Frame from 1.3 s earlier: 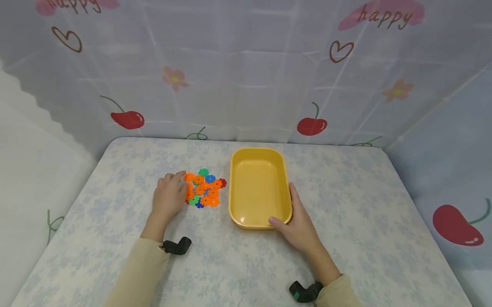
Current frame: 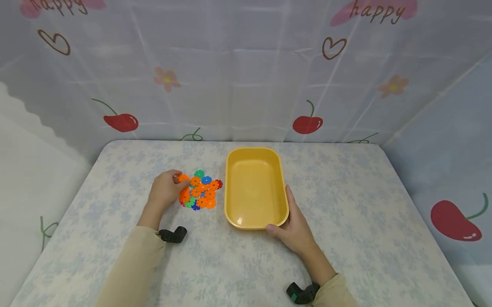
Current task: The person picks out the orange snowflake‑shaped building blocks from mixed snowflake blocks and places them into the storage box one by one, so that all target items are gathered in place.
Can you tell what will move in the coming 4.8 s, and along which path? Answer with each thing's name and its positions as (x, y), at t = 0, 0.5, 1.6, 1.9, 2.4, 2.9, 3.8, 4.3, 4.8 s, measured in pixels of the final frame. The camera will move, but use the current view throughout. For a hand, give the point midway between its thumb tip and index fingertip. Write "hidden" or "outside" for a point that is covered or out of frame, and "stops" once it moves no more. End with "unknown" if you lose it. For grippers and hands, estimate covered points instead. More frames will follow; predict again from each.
orange snowflake block: (183, 178) (186, 171) (263, 160) (266, 165) (265, 169) stops
orange snowflake block: (185, 190) (185, 190) (185, 190) (185, 190) (185, 190) (185, 190) (184, 190) (183, 189) (211, 176)
left hand: (188, 178) (191, 171) (268, 164) (270, 166) (268, 170) (234, 164) (187, 191) (186, 191) (214, 180)

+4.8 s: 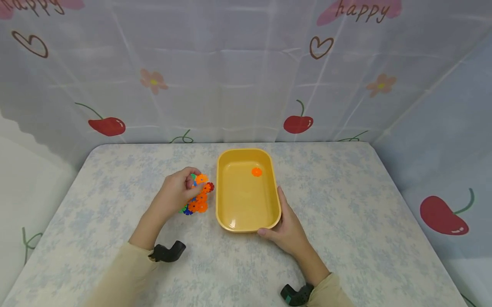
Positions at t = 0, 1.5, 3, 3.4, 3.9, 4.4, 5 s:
orange snowflake block: (201, 179) (262, 186) stops
orange snowflake block: (179, 202) (179, 202) (179, 202) (185, 199) (193, 192) (242, 194) (255, 202)
left hand: (205, 183) (265, 188) (183, 203) (186, 202) (200, 195) (242, 197) (257, 204)

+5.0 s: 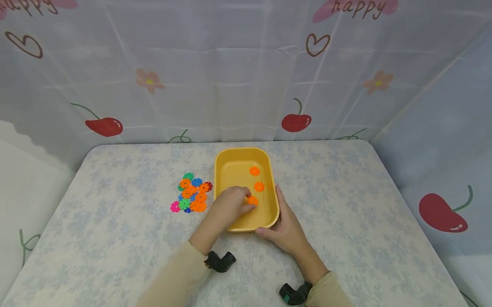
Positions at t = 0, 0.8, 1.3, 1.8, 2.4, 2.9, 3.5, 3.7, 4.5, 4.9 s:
left hand: (255, 204) (255, 202) (242, 196) (195, 202) (200, 207) (202, 206) (200, 206) stops

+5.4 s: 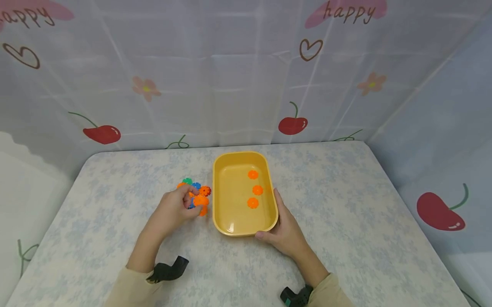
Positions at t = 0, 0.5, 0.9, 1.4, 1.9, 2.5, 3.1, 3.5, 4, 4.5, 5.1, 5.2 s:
orange snowflake block: (200, 201) (241, 207) (251, 215) (253, 219) stops
orange snowflake block: (181, 186) (181, 186) (181, 186) (181, 186) (181, 186) (182, 187) (183, 187) (186, 183) (219, 175) (235, 173) (245, 161) (245, 161)
left hand: (202, 203) (245, 210) (255, 217) (256, 220) (216, 193) (185, 187) (185, 188) (190, 185) (222, 177) (238, 173) (249, 162) (249, 162)

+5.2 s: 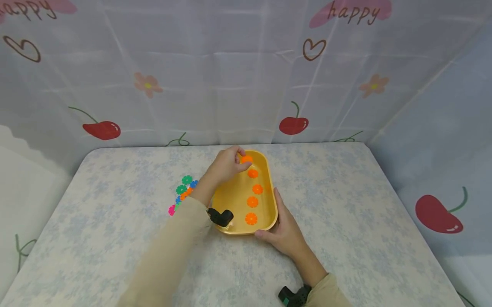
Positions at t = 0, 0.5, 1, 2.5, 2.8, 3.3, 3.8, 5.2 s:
orange snowflake block: (246, 159) (244, 166) (241, 173) stops
orange snowflake block: (205, 189) (205, 189) (205, 189) (204, 189) (203, 188) (195, 190) (193, 184) (246, 180)
left hand: (250, 161) (245, 168) (243, 174) (211, 188) (208, 190) (201, 191) (199, 185) (251, 181)

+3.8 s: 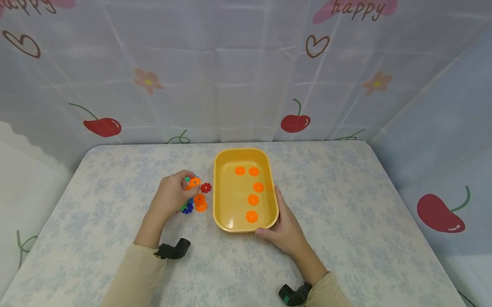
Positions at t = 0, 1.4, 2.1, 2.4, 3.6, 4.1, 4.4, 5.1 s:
orange snowflake block: (194, 182) (247, 178) (250, 182) stops
orange snowflake block: (199, 199) (199, 199) (199, 199) (199, 199) (200, 200) (197, 195) (197, 195) (208, 192)
left hand: (200, 183) (252, 179) (255, 184) (257, 181) (202, 201) (201, 197) (202, 196) (214, 195)

